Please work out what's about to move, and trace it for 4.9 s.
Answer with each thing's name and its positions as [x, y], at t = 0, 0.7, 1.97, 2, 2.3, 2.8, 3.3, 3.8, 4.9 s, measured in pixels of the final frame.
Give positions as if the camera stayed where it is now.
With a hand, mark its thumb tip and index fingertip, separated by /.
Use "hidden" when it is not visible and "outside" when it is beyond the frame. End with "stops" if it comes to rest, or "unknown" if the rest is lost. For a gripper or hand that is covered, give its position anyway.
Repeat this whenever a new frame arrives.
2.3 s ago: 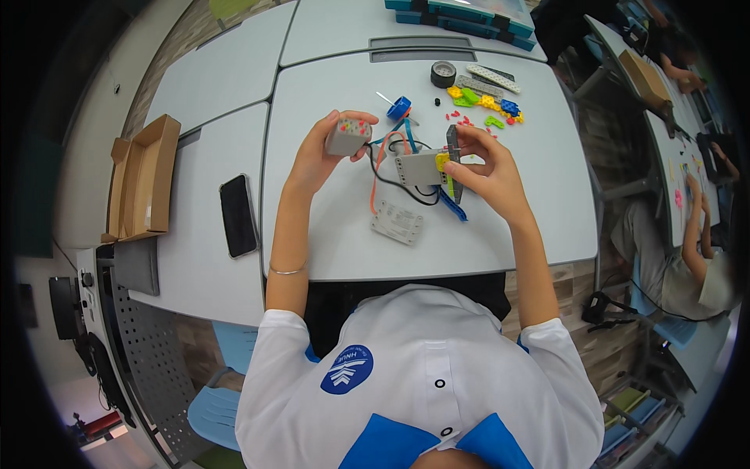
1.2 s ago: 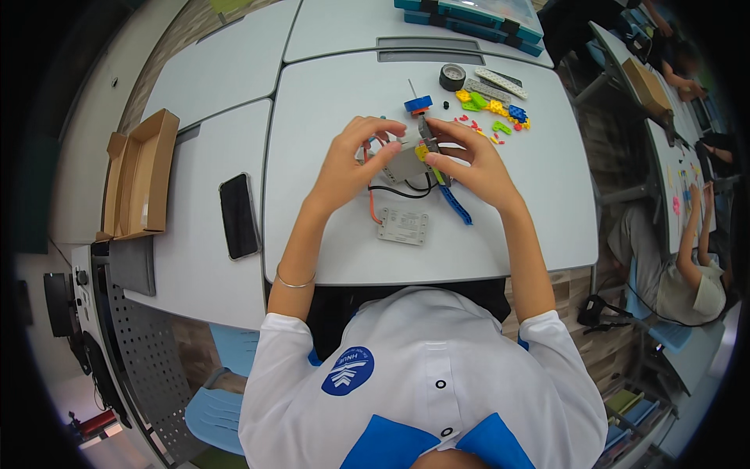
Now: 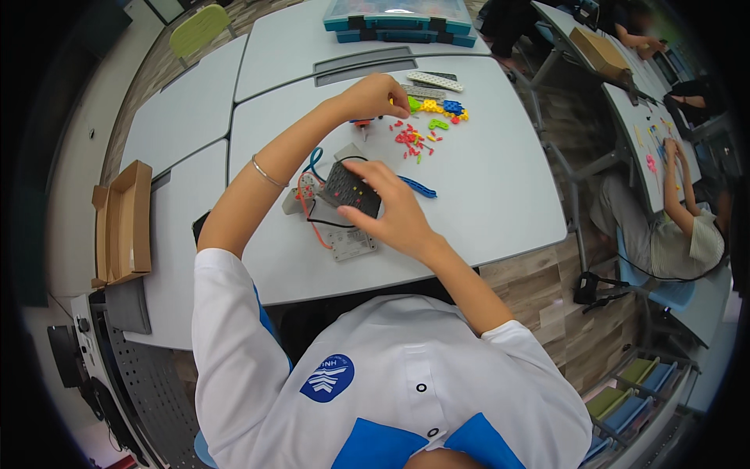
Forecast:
grey VEX controller with indicator light: [327, 193] [337, 191] [356, 182] [355, 182] [357, 196] [355, 197] [352, 196] [344, 188] [323, 213]
dark plate with yellow and green connectors: [352, 191] [364, 184] [374, 157] [371, 157] [368, 153] [364, 155] [364, 149] [376, 123] [463, 137]
left hand: [405, 118]/[405, 114] [398, 111]/[401, 107] [363, 190]/[353, 172] [364, 190]/[354, 172] [364, 188]/[354, 172] [362, 187]/[359, 179] [361, 184]/[361, 175] [353, 179]/[349, 168] [304, 231]/[312, 230]
right hand: [347, 210]/[350, 164] [355, 201]/[359, 159] [382, 179]/[379, 152] [381, 184]/[376, 158] [384, 181]/[368, 163] [383, 178]/[368, 164] [377, 172]/[365, 157] [387, 151]/[373, 134] [441, 168]/[439, 140]

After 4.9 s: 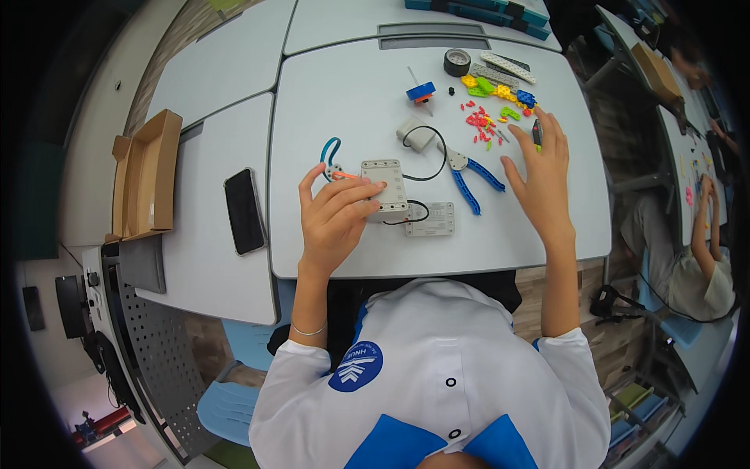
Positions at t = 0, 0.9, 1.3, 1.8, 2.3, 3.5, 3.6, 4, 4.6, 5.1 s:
grey VEX controller with indicator light: [384, 188] [369, 199] [372, 197] [368, 194] [350, 176] [338, 158] [336, 159] [357, 179] [387, 213] [385, 210]
flat grey battery with orange cable: [429, 219] [429, 219] [433, 221] [447, 216] [461, 200] [447, 205] [441, 214] [422, 217] stops
dark plate with yellow and green connectors: [538, 132] [539, 149] stops
small grey module with teal cable: [333, 172] [333, 172] [333, 172] hidden hidden hidden hidden [317, 167] [369, 231] [369, 231]
left hand: [359, 204]/[372, 206] [354, 215]/[356, 214] [356, 218]/[361, 218] [355, 214]/[357, 210] [352, 189]/[327, 176] [338, 170]/[314, 154] [337, 170]/[313, 153] [345, 197]/[340, 191] [381, 234]/[382, 241] [379, 231]/[380, 237]
right hand: [509, 160]/[513, 130] [445, 201]/[438, 178] [430, 235]/[429, 196] [445, 232]/[449, 202] [475, 169]/[450, 204] [458, 194]/[441, 200] [445, 213]/[438, 202] [427, 237]/[424, 204] unknown

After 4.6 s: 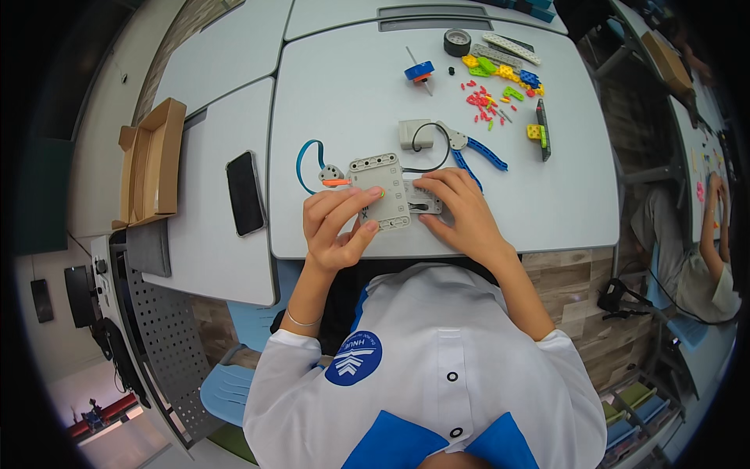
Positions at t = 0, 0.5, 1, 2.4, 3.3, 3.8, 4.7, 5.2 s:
grey VEX controller with indicator light: [380, 191] [379, 188] [399, 195] [411, 203] stops
flat grey battery with orange cable: [420, 197] [422, 198] [369, 168] stops
left hand: [375, 213]/[374, 219] [373, 210]/[372, 215] [394, 216]/[400, 233] [377, 205]/[379, 190] stops

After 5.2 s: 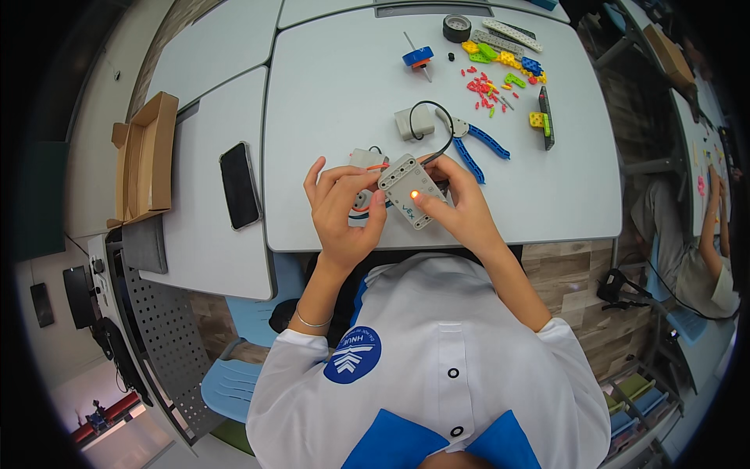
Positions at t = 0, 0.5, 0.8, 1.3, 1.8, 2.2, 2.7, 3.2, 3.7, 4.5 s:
grey VEX controller with indicator light: [412, 191] [411, 192] [411, 192] [410, 192] [411, 192] [406, 195] [408, 185] [421, 175] [427, 177] [428, 179]
left hand: [376, 192]/[379, 179] [377, 192]/[377, 181] [377, 193]/[377, 180] [376, 191]/[375, 177] [376, 191]/[377, 176] [384, 190]/[382, 170] [398, 188]/[380, 165] [414, 186]/[392, 164] [422, 194]/[395, 170] [423, 197]/[395, 173]
right hand: [413, 199]/[414, 168] [413, 199]/[414, 169] [408, 198]/[412, 169] [411, 200]/[412, 170] [411, 194]/[410, 170] [424, 188]/[410, 172] [444, 172]/[451, 147] [421, 183]/[424, 167] [427, 179]/[430, 169] [427, 181]/[431, 174]

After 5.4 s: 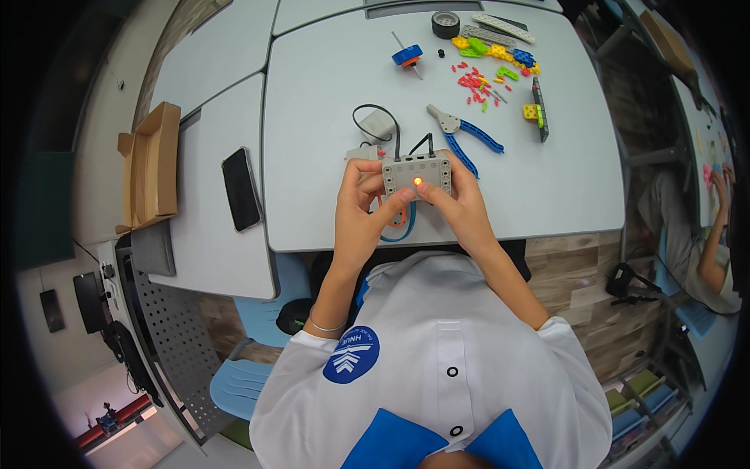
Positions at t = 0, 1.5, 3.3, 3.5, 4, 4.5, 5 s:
grey VEX controller with indicator light: [417, 177] [318, 117] [342, 126] stops
flat grey battery with orange cable: [361, 154] [425, 171] [435, 184] stops
grey motor with red and green pins: hidden [353, 173] [366, 181] [371, 180] [390, 157] [396, 154] [399, 158]
blue-handled pliers: [461, 132] [461, 132] [461, 132] [455, 131] [467, 114] [461, 138] [460, 143]
left hand: [411, 192]/[386, 171] [294, 124]/[313, 125] [379, 190]/[357, 165] [384, 196]/[364, 168] [402, 176]/[383, 142] [408, 173]/[390, 134] [411, 177]/[398, 136]
right hand: [417, 184]/[421, 173] [437, 180]/[443, 162] [535, 120]/[543, 114] [452, 145]/[466, 119] [466, 135]/[459, 103] [462, 155]/[451, 118] [463, 159]/[450, 125]

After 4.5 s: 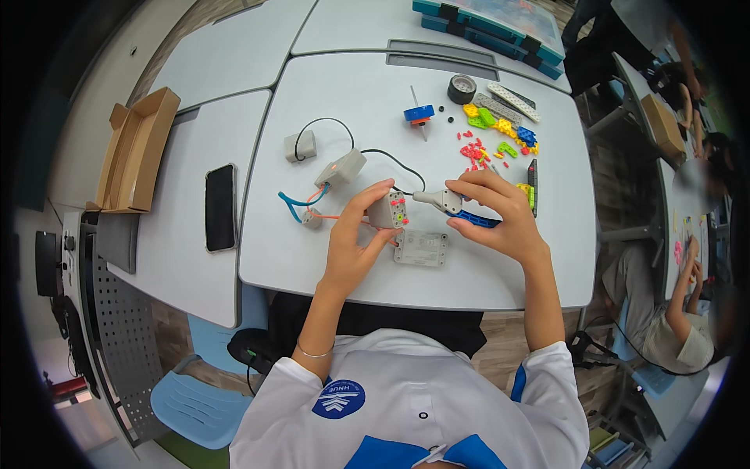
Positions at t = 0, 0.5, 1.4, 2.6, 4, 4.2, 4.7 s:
grey motor with red and green pins: [388, 210] [390, 214] [335, 217] [378, 221] [369, 218] stops
blue-handled pliers: [457, 208] [453, 213] [505, 199] [508, 182] [441, 203] [455, 191] [443, 204]
left hand: [396, 231]/[388, 189] [398, 235]/[395, 193] [348, 236]/[348, 196] [392, 238]/[386, 201] [383, 238]/[374, 198] stops
right hand: [453, 224]/[451, 186] [453, 227]/[447, 193] [501, 210]/[499, 188] [505, 193]/[508, 172] [434, 212]/[427, 184] [443, 206]/[447, 176] [426, 218]/[428, 193]

